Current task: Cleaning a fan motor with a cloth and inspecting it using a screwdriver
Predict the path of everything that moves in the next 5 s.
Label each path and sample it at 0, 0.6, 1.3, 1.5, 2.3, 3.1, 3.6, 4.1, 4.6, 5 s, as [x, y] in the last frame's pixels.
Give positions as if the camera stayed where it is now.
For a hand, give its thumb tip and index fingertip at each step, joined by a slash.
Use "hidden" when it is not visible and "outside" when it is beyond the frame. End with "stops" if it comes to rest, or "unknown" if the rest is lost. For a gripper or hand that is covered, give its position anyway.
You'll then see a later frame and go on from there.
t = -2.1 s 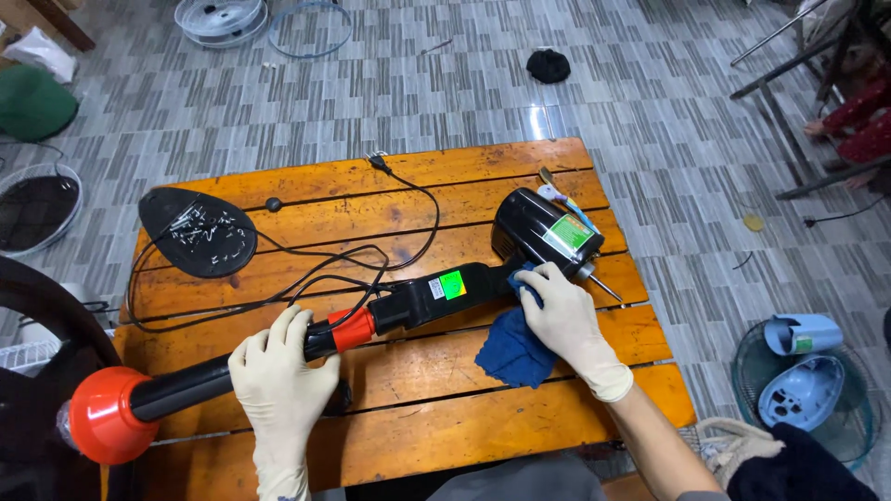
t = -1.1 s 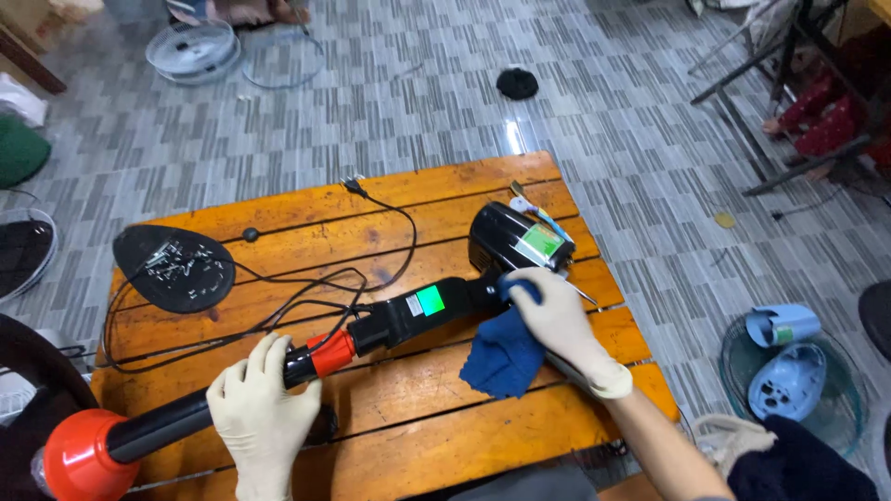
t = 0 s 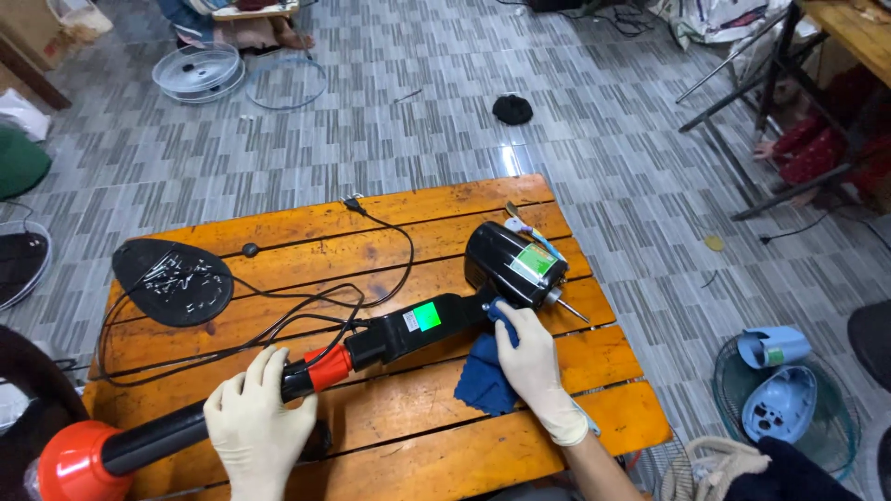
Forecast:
gray toothbrush: [589, 423] [589, 423] [589, 423] [589, 423] [589, 423] hidden hidden hidden [539, 334] [539, 332]
right hand: [500, 322]/[497, 302] [495, 317]/[494, 290] [491, 348]/[501, 315] [494, 330]/[501, 301] [521, 337]/[517, 316] [507, 323]/[506, 308] unknown

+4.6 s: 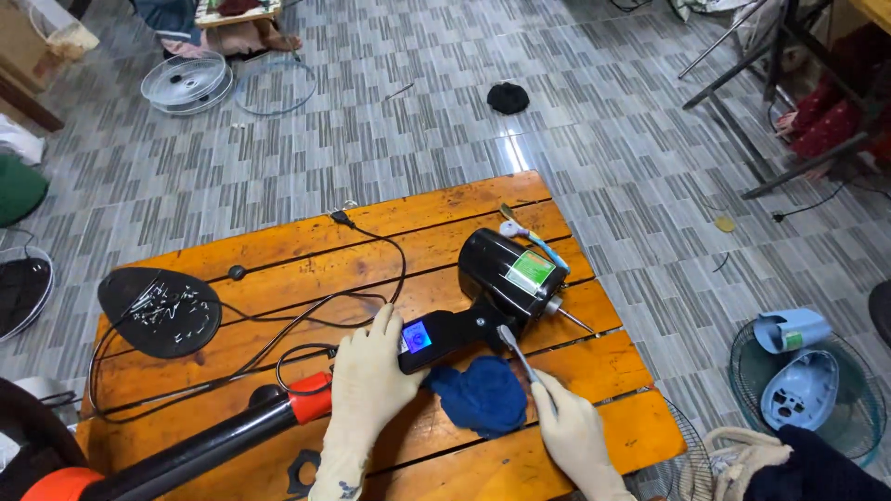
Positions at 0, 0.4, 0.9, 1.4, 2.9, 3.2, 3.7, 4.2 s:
gray toothbrush: [526, 366] [525, 363] [507, 333] [500, 320] [518, 366] [518, 353] [511, 335] [490, 322]
right hand: [533, 387]/[526, 372] [527, 383]/[525, 366] [515, 348]/[515, 363] [512, 334]/[514, 350] [525, 385]/[522, 386] [522, 362]/[520, 368] [521, 345]/[526, 343] [508, 329]/[516, 335]

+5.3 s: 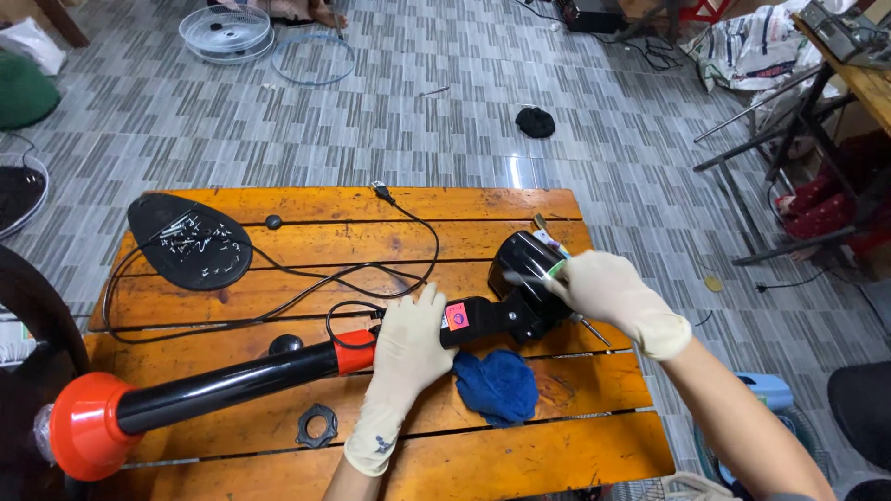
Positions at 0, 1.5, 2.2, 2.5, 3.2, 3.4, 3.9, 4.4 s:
gray toothbrush: [542, 281] [551, 321] [555, 334] [577, 367] [555, 334] [556, 337] [569, 351] [591, 339]
right hand: [550, 279]/[560, 285] [566, 332]/[577, 349] [561, 356]/[580, 368] [583, 385]/[600, 397] [562, 347]/[567, 357] [562, 351]/[568, 356] [580, 373]/[585, 367] [587, 362]/[594, 357]

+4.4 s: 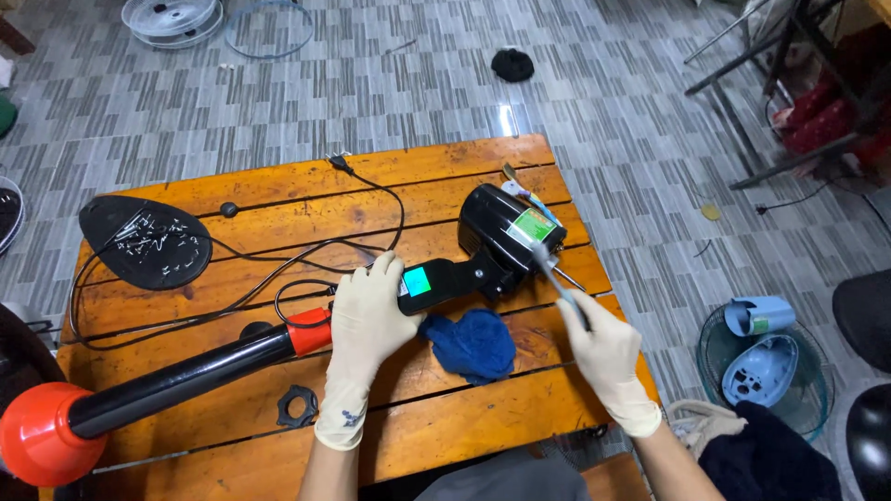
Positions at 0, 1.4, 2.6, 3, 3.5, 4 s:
gray toothbrush: [561, 288] [512, 327] [486, 312] [489, 320] [481, 315] [495, 311]
right hand: [559, 312]/[566, 306] [515, 343]/[517, 332] [495, 327]/[500, 329] [491, 336]/[496, 346] [489, 330]/[497, 337] [498, 328]/[502, 346]

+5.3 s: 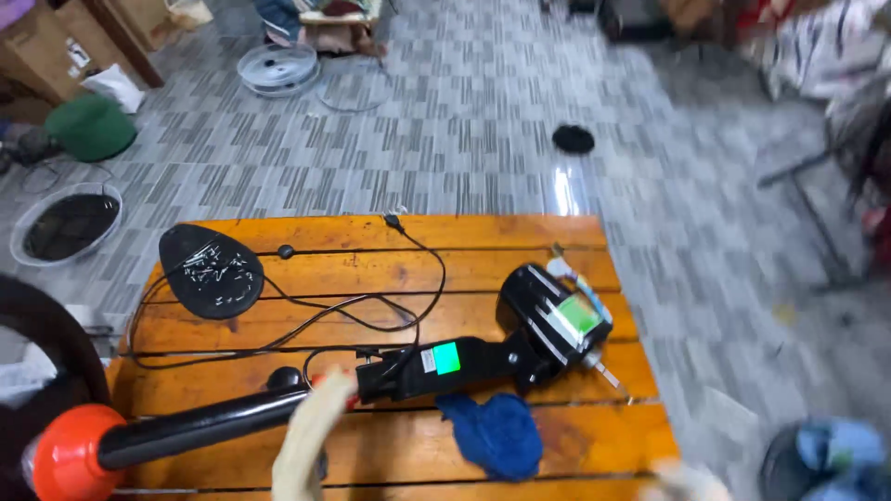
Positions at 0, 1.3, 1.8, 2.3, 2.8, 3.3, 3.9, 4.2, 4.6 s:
gray toothbrush: hidden [541, 359] [542, 354] [537, 344] [532, 332] [577, 391] [555, 428] [567, 427] [560, 430]
right hand: [632, 447]/[633, 460] [548, 374]/[548, 362] [556, 369]/[556, 353] [548, 356]/[554, 347] [546, 336]/[560, 343] [584, 408]/[580, 391] [559, 449]/[550, 433] [571, 449]/[562, 437] [565, 450]/[556, 433]

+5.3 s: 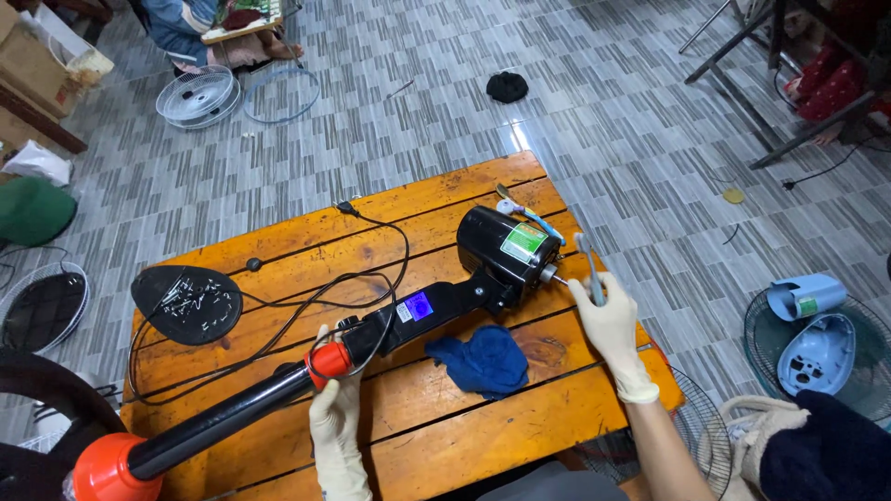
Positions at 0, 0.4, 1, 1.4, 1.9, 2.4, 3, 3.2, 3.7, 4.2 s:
black and red pedestal fan body with motor: [329, 363] [328, 365] [277, 339] [267, 335] [283, 331] [290, 317] [283, 320] stops
gray toothbrush: [592, 271] [574, 271] [565, 217] [551, 185] [540, 188] [530, 284] [519, 291] [500, 313] [484, 311] [486, 298]
left hand: [334, 380]/[325, 333] [353, 371]/[333, 332] [293, 333]/[297, 309] [281, 330]/[279, 305] [307, 314]/[289, 298] [324, 299]/[296, 287] [316, 301]/[293, 291] stops
right hand: [572, 284]/[586, 292] [560, 286]/[556, 284] [557, 226]/[563, 238] [549, 202]/[551, 213] [533, 200]/[538, 213] [541, 290]/[541, 279] [514, 313]/[517, 297] [499, 330]/[505, 320] [481, 323]/[488, 318] [479, 315]/[487, 308]

